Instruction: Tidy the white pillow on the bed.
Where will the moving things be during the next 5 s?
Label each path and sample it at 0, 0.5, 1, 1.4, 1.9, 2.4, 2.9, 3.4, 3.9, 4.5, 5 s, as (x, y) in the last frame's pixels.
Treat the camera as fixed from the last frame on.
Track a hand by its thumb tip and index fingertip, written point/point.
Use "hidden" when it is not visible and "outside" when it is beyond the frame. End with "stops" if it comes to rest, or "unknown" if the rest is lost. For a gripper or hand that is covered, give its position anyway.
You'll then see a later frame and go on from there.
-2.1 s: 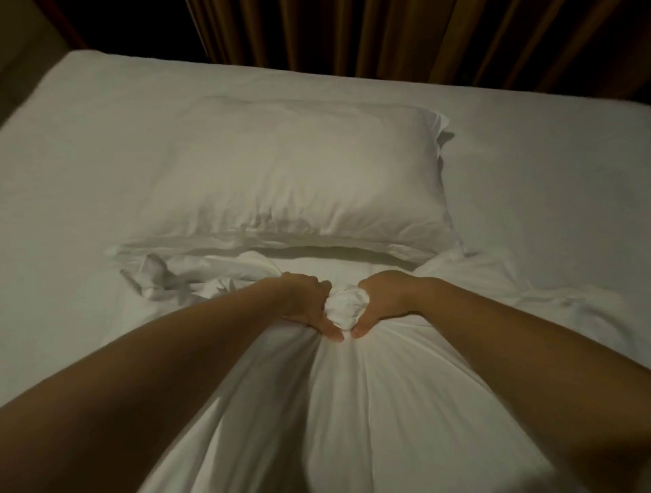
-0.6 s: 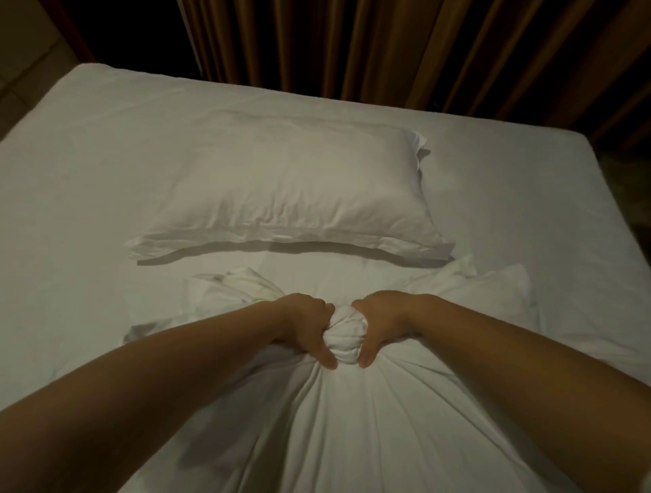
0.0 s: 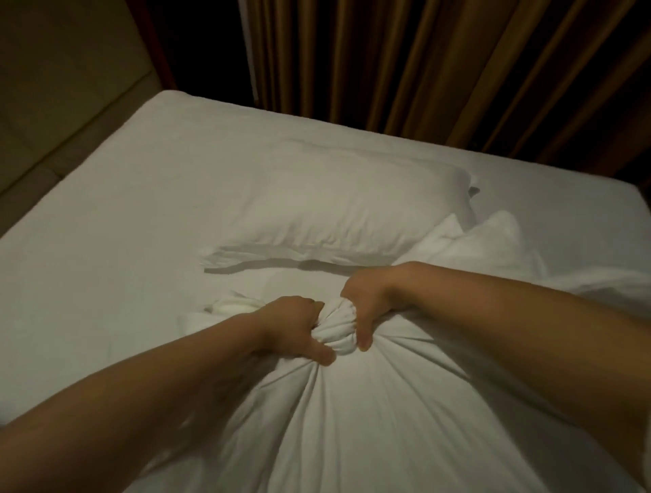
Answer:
white pillow: (366, 401) (126, 319) (70, 263) (44, 202) (25, 180) (4, 191) (7, 190) (23, 192) (48, 202) (45, 168) (78, 162)
left hand: (336, 357)/(328, 327) (69, 297)/(84, 280) (16, 249)/(28, 240) (4, 188)/(24, 188) outside outside outside outside outside outside outside
right hand: (360, 348)/(348, 323) (94, 274)/(100, 255) (43, 229)/(46, 230) (27, 172)/(33, 178) outside outside outside/(6, 131) (18, 152)/(55, 138) (84, 188)/(151, 203) (119, 161)/(112, 179) (123, 156)/(157, 161)

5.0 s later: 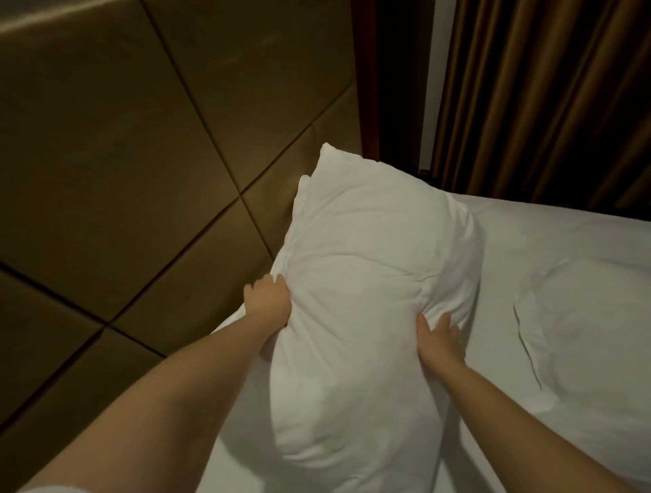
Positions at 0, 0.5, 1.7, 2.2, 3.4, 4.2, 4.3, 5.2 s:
white pillow: (361, 315) (358, 303) (381, 340) (386, 333) (377, 310) (310, 276) stops
white pillow: (595, 351) (595, 351) (595, 351) (595, 351) (595, 351) (595, 351) (595, 351) outside
left hand: (283, 292)/(282, 283) (334, 321)/(322, 287) (276, 300)/(276, 293) (281, 304)/(279, 296) (247, 350)/(230, 328) (611, 444)/(574, 385) outside outside
right hand: (419, 313)/(446, 312) (362, 313)/(373, 279) (313, 234)/(321, 219) (314, 235)/(322, 218) (292, 287)/(305, 255) outside outside outside

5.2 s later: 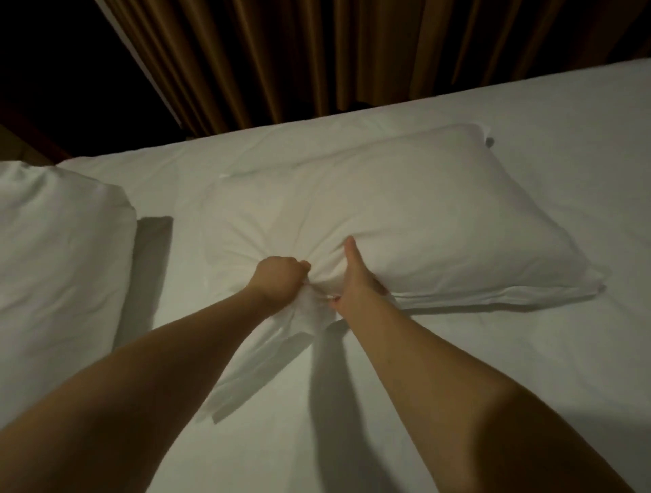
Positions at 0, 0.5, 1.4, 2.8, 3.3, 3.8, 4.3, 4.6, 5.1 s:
white pillow: (381, 224) (433, 363) (197, 331) outside outside outside outside outside outside
left hand: (298, 267)/(300, 265) (392, 302)/(372, 296) outside outside outside outside outside outside outside
right hand: (348, 230)/(374, 283) (533, 347)/(532, 345) outside outside outside outside outside outside outside

